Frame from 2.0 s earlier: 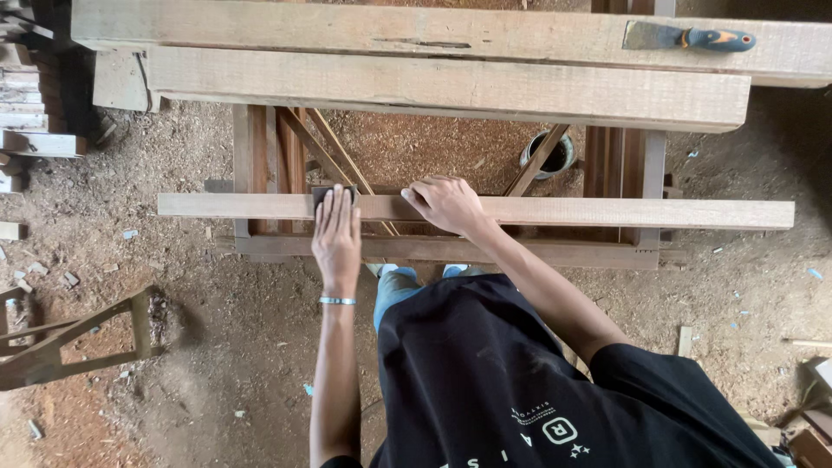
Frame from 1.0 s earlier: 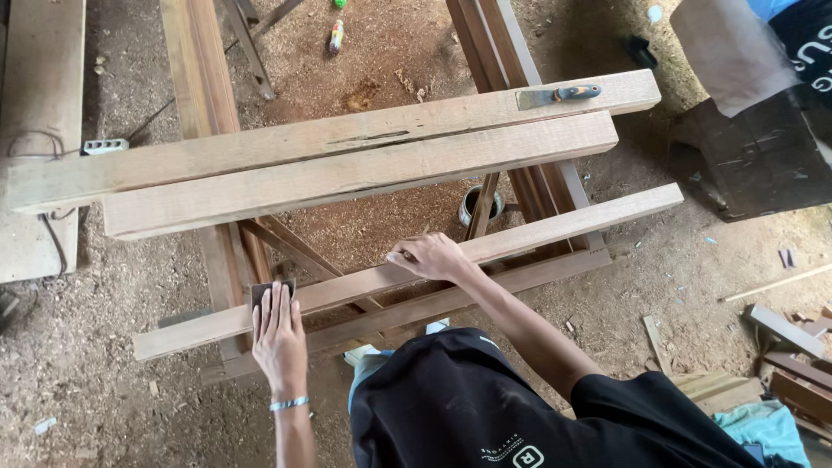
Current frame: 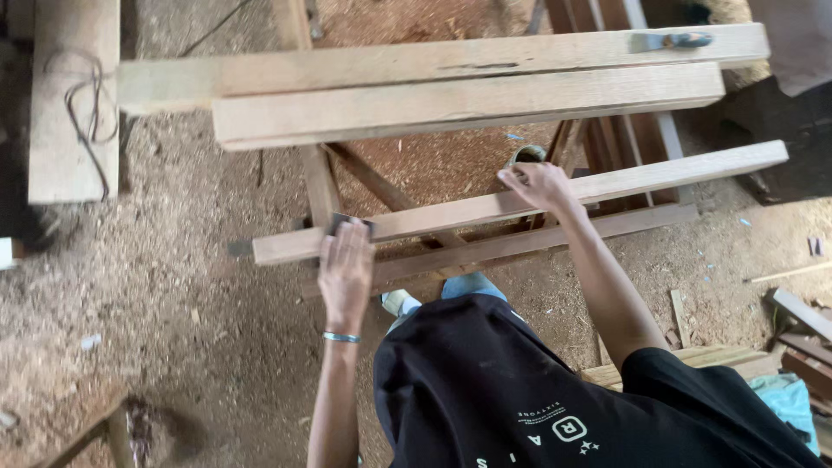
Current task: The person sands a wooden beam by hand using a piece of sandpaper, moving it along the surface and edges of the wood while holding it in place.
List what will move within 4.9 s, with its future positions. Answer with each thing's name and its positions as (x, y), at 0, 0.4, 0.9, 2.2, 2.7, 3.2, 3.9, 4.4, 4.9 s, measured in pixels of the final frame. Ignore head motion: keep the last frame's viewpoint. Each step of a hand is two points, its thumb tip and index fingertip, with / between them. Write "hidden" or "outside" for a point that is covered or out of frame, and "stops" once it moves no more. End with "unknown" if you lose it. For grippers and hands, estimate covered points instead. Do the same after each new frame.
dark piece of sandpaper: (348, 231) (348, 247) (355, 234) (387, 246) (497, 225) (501, 226) (589, 184) (543, 193) (549, 210)
left hand: (369, 245)/(365, 225) (363, 252)/(350, 233) (374, 236)/(360, 218) (405, 265)/(403, 245) (509, 244)/(500, 222) (518, 236)/(506, 217) (599, 200)/(596, 182) (555, 200)/(545, 185) (565, 218)/(549, 197)
right hand: (502, 175)/(513, 180) (503, 185)/(511, 182) (536, 172)/(536, 178) (527, 175)/(521, 178) unknown

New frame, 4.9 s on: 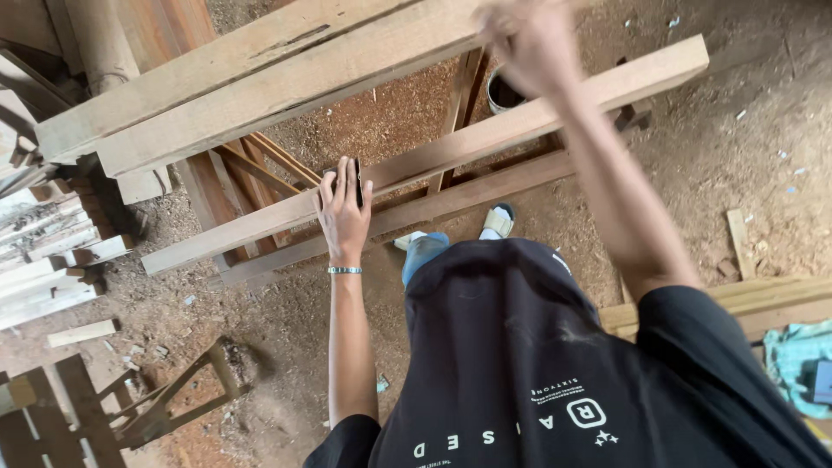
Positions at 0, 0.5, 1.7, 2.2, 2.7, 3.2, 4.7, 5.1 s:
dark piece of sandpaper: (346, 178) (288, 222) (195, 260) (189, 255) (152, 259) (157, 261) (172, 267) (136, 271)
left hand: (369, 183)/(350, 161) (306, 227)/(296, 205) (209, 264)/(200, 247) (205, 263)/(198, 246) (171, 261)/(160, 248) (176, 267)/(166, 255) (184, 273)/(174, 260) (157, 273)/(144, 261)
right hand: (488, 22)/(484, 18) (408, 127)/(425, 129) (298, 160)/(326, 167) (307, 149)/(307, 109) (312, 147)/(315, 101) (302, 149)/(314, 143) (312, 154)/(325, 155) (307, 165)/(321, 160)

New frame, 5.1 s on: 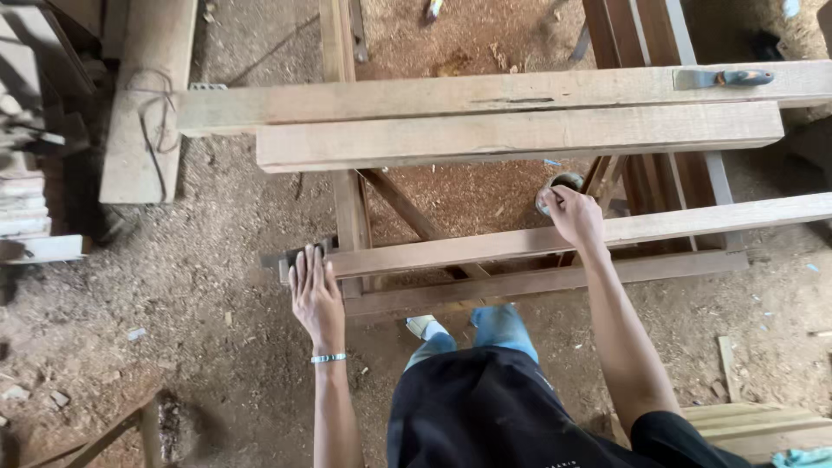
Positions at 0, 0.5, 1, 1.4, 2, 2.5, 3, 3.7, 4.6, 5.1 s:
dark piece of sandpaper: (306, 259) (320, 261) (334, 253) (292, 258) (288, 253) (280, 281) (286, 257) (360, 255) (389, 256) (455, 244)
left hand: (330, 267)/(319, 250) (346, 274)/(334, 253) (354, 265)/(342, 247) (319, 258)/(305, 244) (312, 246)/(302, 234) (281, 276)/(302, 283) (301, 250)/(290, 238) (378, 261)/(367, 244) (410, 265)/(405, 244) (472, 257)/(464, 236)
right hand: (547, 199)/(549, 198) (548, 196)/(550, 197) (551, 195)/(551, 201) (554, 199)/(557, 200) (551, 194)/(553, 199) (552, 194)/(551, 197) (548, 197)/(550, 197) (546, 200)/(547, 203) (544, 214)/(541, 213) (551, 219)/(546, 214)

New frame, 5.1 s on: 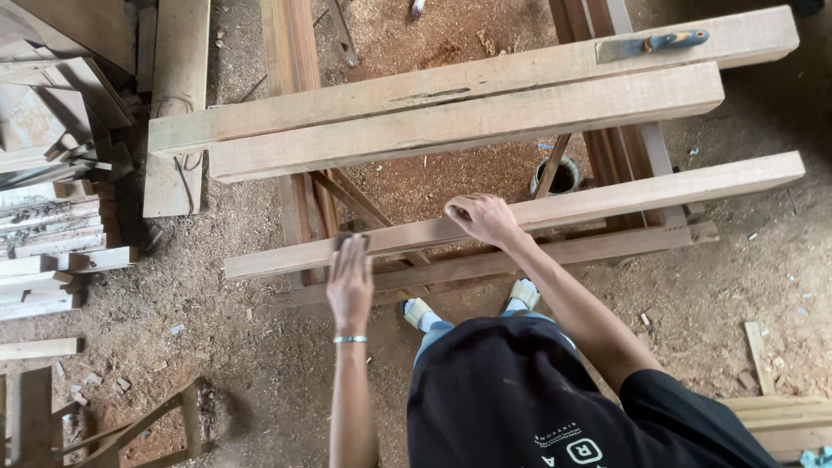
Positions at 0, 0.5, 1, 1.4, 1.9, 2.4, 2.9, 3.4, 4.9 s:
dark piece of sandpaper: (351, 244) (402, 244) (452, 222) (436, 221) (437, 216) (486, 215) (543, 208) (531, 205) (539, 193)
left hand: (367, 255)/(361, 236) (423, 252)/(413, 235) (471, 234)/(462, 217) (456, 226)/(443, 212) (456, 219)/(442, 205) (508, 228)/(500, 208) (559, 226)/(553, 200) (501, 244)/(503, 212) (473, 248)/(460, 212)
right hand: (449, 211)/(448, 207) (595, 169)/(591, 157) (599, 162)/(601, 162) (600, 166)/(601, 165) (599, 165)/(602, 164) (602, 161)/(605, 163) (577, 177)/(574, 161) (517, 216)/(531, 181) (510, 195)/(547, 165)

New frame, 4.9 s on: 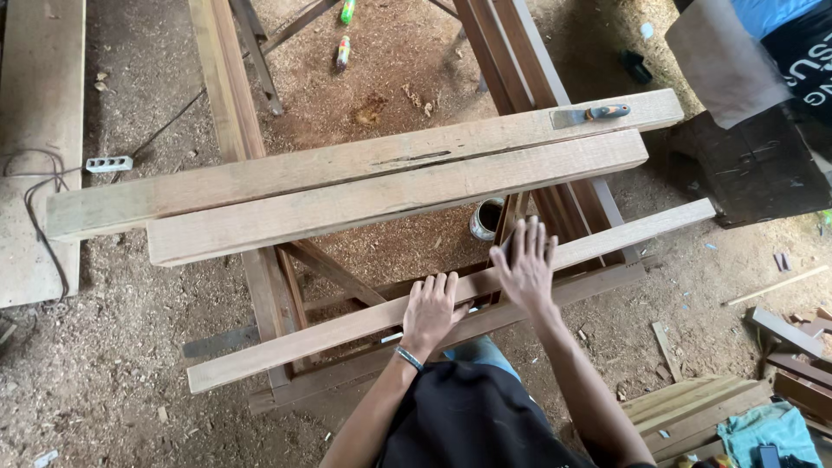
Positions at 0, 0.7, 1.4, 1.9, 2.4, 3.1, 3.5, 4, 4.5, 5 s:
dark piece of sandpaper: (523, 247) (524, 259) (611, 229) (582, 219) (585, 240) (602, 238) (589, 246) (588, 243) (601, 232) (621, 218)
left hand: (469, 308)/(451, 272) (470, 294)/(448, 273) (363, 267)/(365, 302) (367, 258)/(362, 284) (365, 258)/(360, 282) (363, 262)/(362, 289) (365, 263)/(359, 288) (358, 270)/(361, 294) (356, 272)/(358, 292) (354, 274)/(363, 300)
right hand: (495, 250)/(526, 219) (503, 270)/(525, 232) (588, 238)/(595, 206) (577, 233)/(576, 204) (571, 265)/(579, 222) (613, 258)/(595, 237) (594, 269)/(584, 246) (584, 264)/(577, 242) (592, 252)/(589, 229) (609, 235)/(607, 215)

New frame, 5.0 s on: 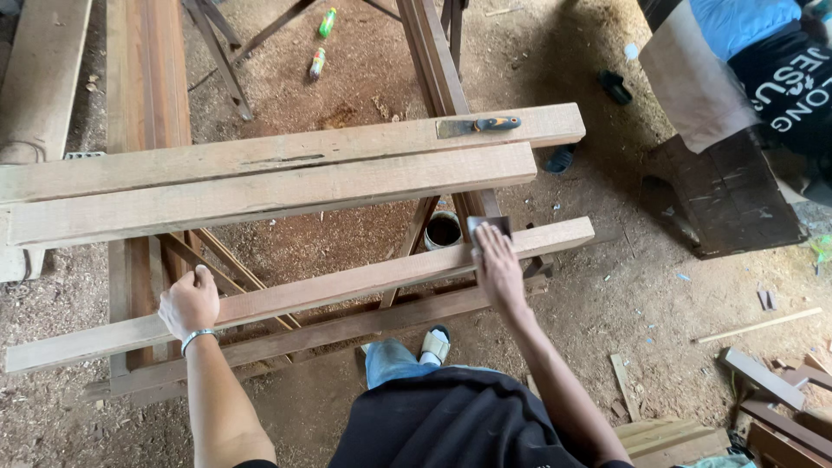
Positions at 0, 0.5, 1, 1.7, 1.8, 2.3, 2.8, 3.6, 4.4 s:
dark piece of sandpaper: (489, 233) (542, 230) (560, 230) (587, 222) (588, 219) (579, 215) (584, 218) (578, 227) (572, 229)
left hand: (199, 265)/(211, 293) (201, 266)/(210, 288) (197, 266)/(209, 284) (195, 265)/(207, 276) (194, 266)/(206, 276) (193, 266)/(207, 277) (194, 268)/(206, 281) (210, 265)/(213, 287) (201, 267)/(209, 288)
right hand: (473, 250)/(477, 229) (525, 242)/(533, 223) (551, 243)/(556, 225) (567, 231)/(585, 216) (564, 227)/(587, 213) (578, 218)/(585, 203) (580, 219)/(586, 206) (577, 228)/(584, 217) (554, 230)/(574, 215)

